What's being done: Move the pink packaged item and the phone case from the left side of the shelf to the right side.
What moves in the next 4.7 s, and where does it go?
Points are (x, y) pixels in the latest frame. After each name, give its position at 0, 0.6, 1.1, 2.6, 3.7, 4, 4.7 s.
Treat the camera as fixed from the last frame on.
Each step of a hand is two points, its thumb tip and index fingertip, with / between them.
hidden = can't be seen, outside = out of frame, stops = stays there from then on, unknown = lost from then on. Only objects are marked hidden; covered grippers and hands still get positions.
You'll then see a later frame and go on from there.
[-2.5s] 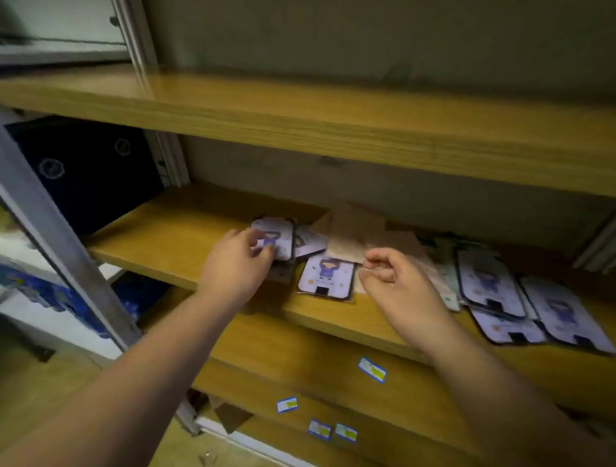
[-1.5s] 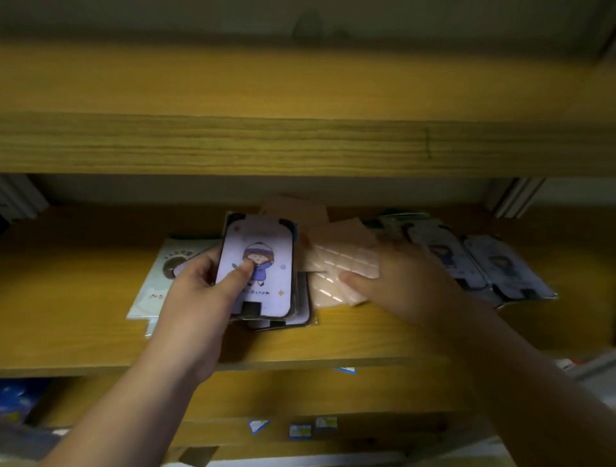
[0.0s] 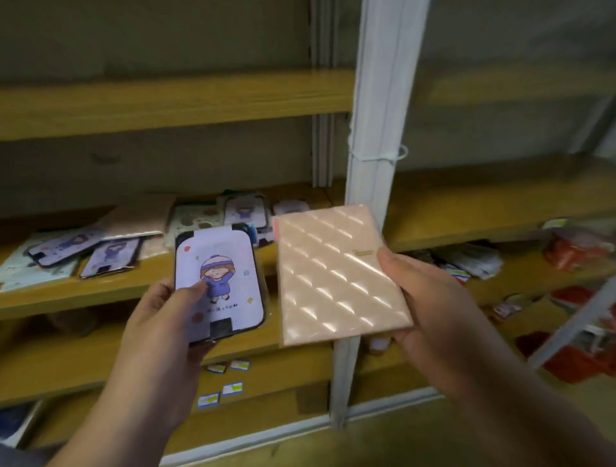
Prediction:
purple cartoon phone case: (219, 283) (463, 257) (496, 198) (489, 197) stops
pink quilted packaged item: (339, 274) (574, 258) (594, 206) (540, 194) stops
left hand: (206, 284)/(210, 277) (460, 259)/(452, 246) (499, 199)/(478, 186) (535, 197)/(519, 182) (390, 301)/(342, 262) (294, 327)/(233, 292) (159, 261)/(120, 241)
right hand: (382, 258)/(357, 258) outside/(595, 253) outside/(603, 203) (574, 172)/(563, 163) (422, 270)/(397, 243) (345, 291)/(318, 261) (204, 245)/(192, 224)

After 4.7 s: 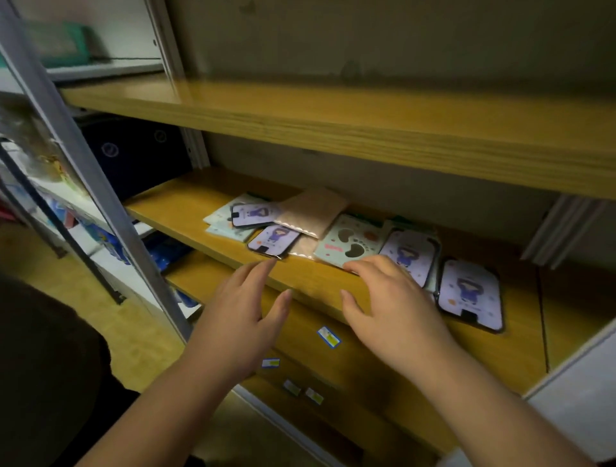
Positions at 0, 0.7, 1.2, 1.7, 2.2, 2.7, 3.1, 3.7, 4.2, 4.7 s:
pink quilted packaged item: (311, 211) (311, 209) (297, 208) (322, 225) (324, 234) (324, 293) outside outside outside outside
purple cartoon phone case: (409, 256) (409, 256) (409, 256) (409, 252) (413, 259) (437, 334) outside hidden outside outside
left hand: (292, 288)/(274, 247) (309, 218)/(299, 203) (294, 212)/(299, 203) (316, 227)/(318, 217) (316, 236)/(322, 228) (315, 301)/(325, 279) outside outside outside outside
right hand: (340, 290)/(341, 259) (326, 246)/(332, 230) (343, 244)/(353, 234) (390, 253)/(434, 267) (432, 255)/(424, 261) (487, 343)/(475, 323) unknown

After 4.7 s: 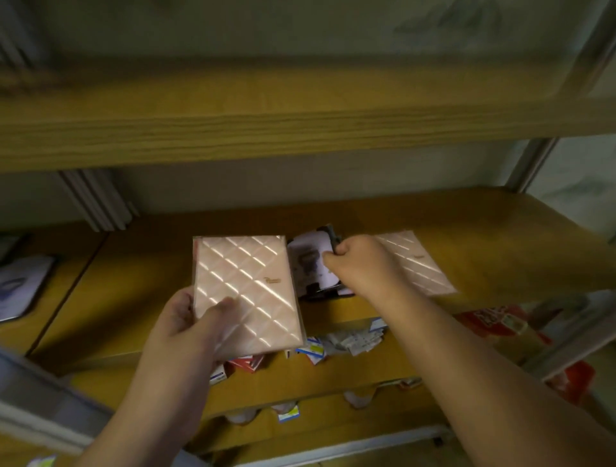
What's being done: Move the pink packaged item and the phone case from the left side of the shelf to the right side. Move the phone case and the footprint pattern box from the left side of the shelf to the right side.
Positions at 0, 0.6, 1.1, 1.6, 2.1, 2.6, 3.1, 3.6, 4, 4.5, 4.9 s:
pink quilted packaged item: (247, 294) (393, 260) (425, 258) (417, 258) stops
left hand: (235, 300)/(230, 288) (386, 268)/(374, 254) (422, 263)/(400, 241) (396, 288)/(371, 262) (227, 374)/(199, 328) outside outside outside outside outside outside
right hand: (324, 253)/(333, 268) (469, 246)/(465, 229) (531, 260)/(518, 238) (461, 264)/(448, 243) (314, 309)/(305, 277) outside outside outside outside outside outside

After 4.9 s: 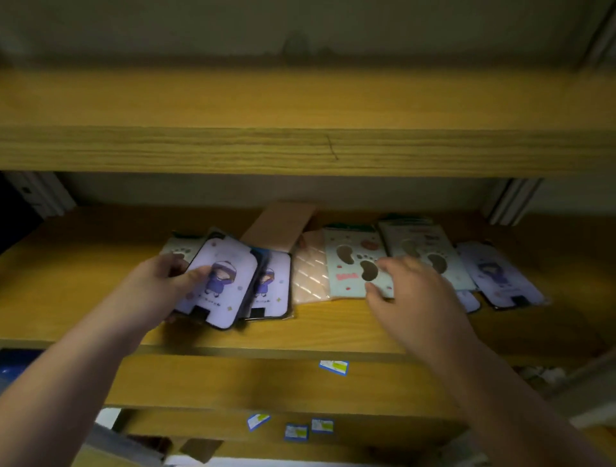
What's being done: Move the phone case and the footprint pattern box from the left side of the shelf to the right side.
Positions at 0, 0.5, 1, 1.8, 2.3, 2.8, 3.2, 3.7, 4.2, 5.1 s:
purple cartoon phone case: (219, 280) (320, 274) (345, 281) outside outside outside outside outside stops
green Happy Day footprint box: (427, 254) (426, 256) (471, 262) outside outside outside outside outside outside outside
left hand: (210, 264)/(199, 273) (305, 265)/(298, 280) (335, 275)/(339, 273) outside outside outside outside outside outside outside
right hand: (368, 283)/(376, 261) (417, 266)/(446, 263) (497, 260)/(496, 267) outside outside outside outside outside outside outside

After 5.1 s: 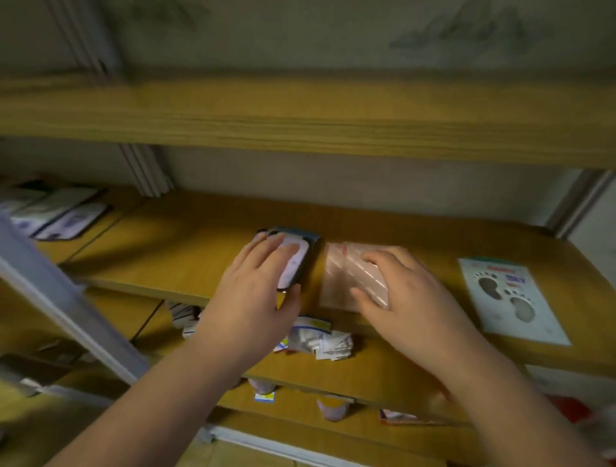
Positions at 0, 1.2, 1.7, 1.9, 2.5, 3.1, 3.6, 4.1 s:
left hand: (295, 286)/(297, 244) outside outside outside outside outside outside outside
right hand: (354, 289)/(358, 253) outside outside outside outside outside outside outside

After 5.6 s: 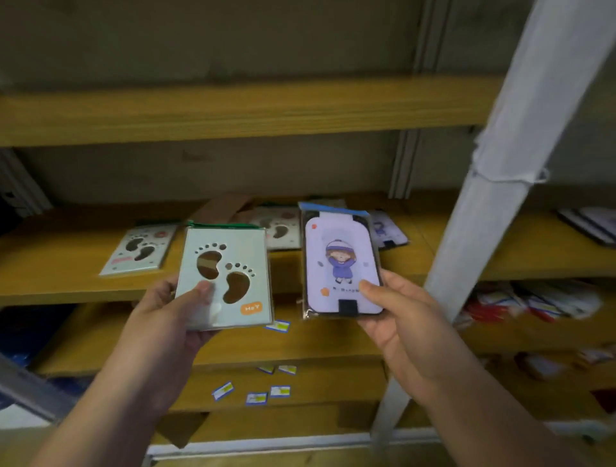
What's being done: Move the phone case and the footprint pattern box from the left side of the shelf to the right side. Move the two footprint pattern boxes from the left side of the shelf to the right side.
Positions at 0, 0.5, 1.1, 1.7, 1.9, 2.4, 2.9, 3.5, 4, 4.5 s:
green footprint box with orange label: (225, 275) (518, 331) outside (574, 210) (578, 210) outside outside outside outside hidden
purple cartoon phone case: (341, 262) outside outside (605, 220) (599, 220) stops
left hand: (211, 284)/(208, 272) (509, 347)/(486, 321) outside (577, 211)/(551, 200) (581, 210)/(556, 200) outside outside outside outside (563, 292)/(515, 257)
right hand: (358, 286)/(350, 266) outside outside outside outside outside outside outside outside (597, 262)/(570, 237)

